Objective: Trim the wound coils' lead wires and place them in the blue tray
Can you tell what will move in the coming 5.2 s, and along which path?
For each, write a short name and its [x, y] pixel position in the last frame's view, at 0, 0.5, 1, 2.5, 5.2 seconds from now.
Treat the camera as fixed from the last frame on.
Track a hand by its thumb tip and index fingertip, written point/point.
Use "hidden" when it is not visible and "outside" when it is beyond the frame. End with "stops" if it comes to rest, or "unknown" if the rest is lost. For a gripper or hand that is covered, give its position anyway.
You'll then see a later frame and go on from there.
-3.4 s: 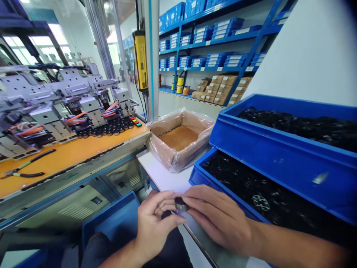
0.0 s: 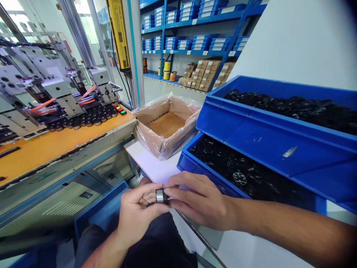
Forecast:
left hand: [170, 209]/[164, 186] [169, 210]/[163, 187] [172, 204]/[162, 182] [167, 201]/[169, 189] [196, 111]/[196, 113]

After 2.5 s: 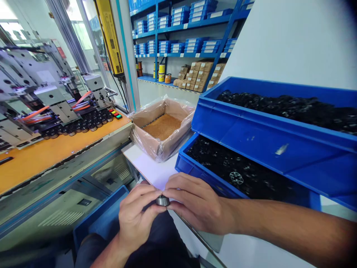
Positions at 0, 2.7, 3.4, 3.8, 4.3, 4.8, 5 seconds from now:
silver metal stator core: hidden hidden hidden [129, 172] [136, 208] [156, 211] [155, 210]
black plastic insulator cap: hidden hidden hidden hidden [153, 215] [162, 215] [160, 213]
left hand: [166, 207]/[167, 195] [191, 115]/[191, 116] [184, 111]/[185, 108] [134, 176]/[133, 165] [144, 220]/[141, 198] [167, 227]/[160, 200] [167, 224]/[159, 198]

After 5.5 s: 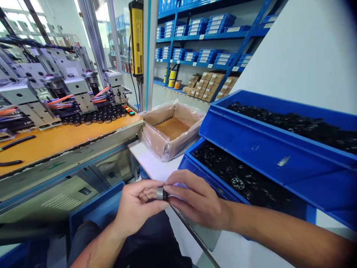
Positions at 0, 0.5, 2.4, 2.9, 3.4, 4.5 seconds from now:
silver metal stator core: [160, 194] [161, 196] [141, 183] [139, 185] [140, 179] [162, 186]
black plastic insulator cap: [165, 195] [166, 198] [138, 183] [136, 185] [136, 179] [159, 186]
black plastic insulator cap: hidden hidden hidden hidden [224, 120] [176, 191]
left hand: [170, 207]/[165, 183] [171, 211]/[167, 185] [149, 192]/[146, 178] [146, 193]/[144, 179] [147, 190]/[144, 172] [172, 199]/[167, 179]

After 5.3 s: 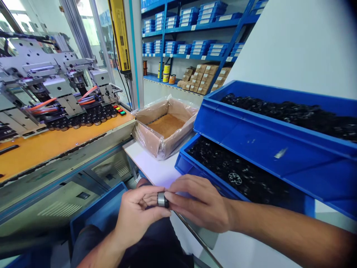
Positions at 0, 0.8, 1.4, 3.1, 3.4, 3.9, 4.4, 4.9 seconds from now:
silver metal stator core: [161, 199] [167, 201] [168, 193] hidden hidden hidden hidden hidden
black plastic insulator cap: [167, 202] [167, 195] [166, 187] hidden hidden hidden hidden hidden
silver metal stator core: hidden hidden hidden hidden hidden [160, 132] [144, 185] [159, 192]
left hand: [171, 214]/[165, 189] [168, 205]/[171, 193] [163, 199]/[166, 181] [191, 126]/[190, 127] [190, 130]/[187, 129] [161, 135]/[163, 128] [149, 195]/[148, 177] [171, 207]/[164, 184]
right hand: [173, 205]/[166, 199] [178, 202]/[169, 198] [177, 193]/[170, 188] [211, 156]/[209, 164] [210, 158]/[208, 165] [203, 151]/[207, 155] [167, 182]/[156, 182] [168, 199]/[169, 200]

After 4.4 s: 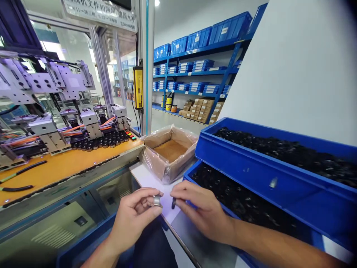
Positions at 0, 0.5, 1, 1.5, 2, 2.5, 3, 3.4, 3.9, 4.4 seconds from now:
silver metal stator core: [157, 200] [170, 209] [168, 210] [169, 209] [175, 214] [152, 203] [156, 203] [160, 199] [178, 207] [176, 207]
black plastic insulator cap: [173, 203] [176, 208] [173, 209] [174, 210] [174, 207] [146, 205] [151, 203] [156, 199] hidden hidden
black plastic insulator cap: hidden hidden hidden hidden hidden hidden hidden [193, 174] [186, 208] [182, 209]
left hand: [162, 209]/[160, 193] [180, 223]/[173, 202] [177, 223]/[171, 201] [178, 224]/[172, 201] [183, 225]/[176, 202] [154, 208]/[156, 205] [163, 210]/[159, 197] [169, 211]/[163, 193] [188, 222]/[181, 200] [186, 224]/[180, 199]
right hand: [177, 198]/[168, 197] [178, 214]/[179, 216] [179, 212]/[173, 203] [181, 213]/[174, 206] [186, 212]/[178, 207] [231, 141]/[229, 143] [248, 149]/[259, 156] [194, 179]/[192, 170] [185, 213]/[185, 202] [186, 212]/[181, 206]

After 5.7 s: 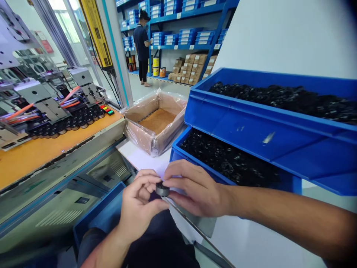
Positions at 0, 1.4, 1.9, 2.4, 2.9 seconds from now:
silver metal stator core: [162, 191] [64, 141] hidden hidden hidden
left hand: [169, 199]/[161, 181] [65, 141]/[67, 140] [136, 127]/[133, 124] unknown
right hand: [171, 193]/[165, 189] [167, 188]/[155, 181] [190, 150]/[184, 151] unknown

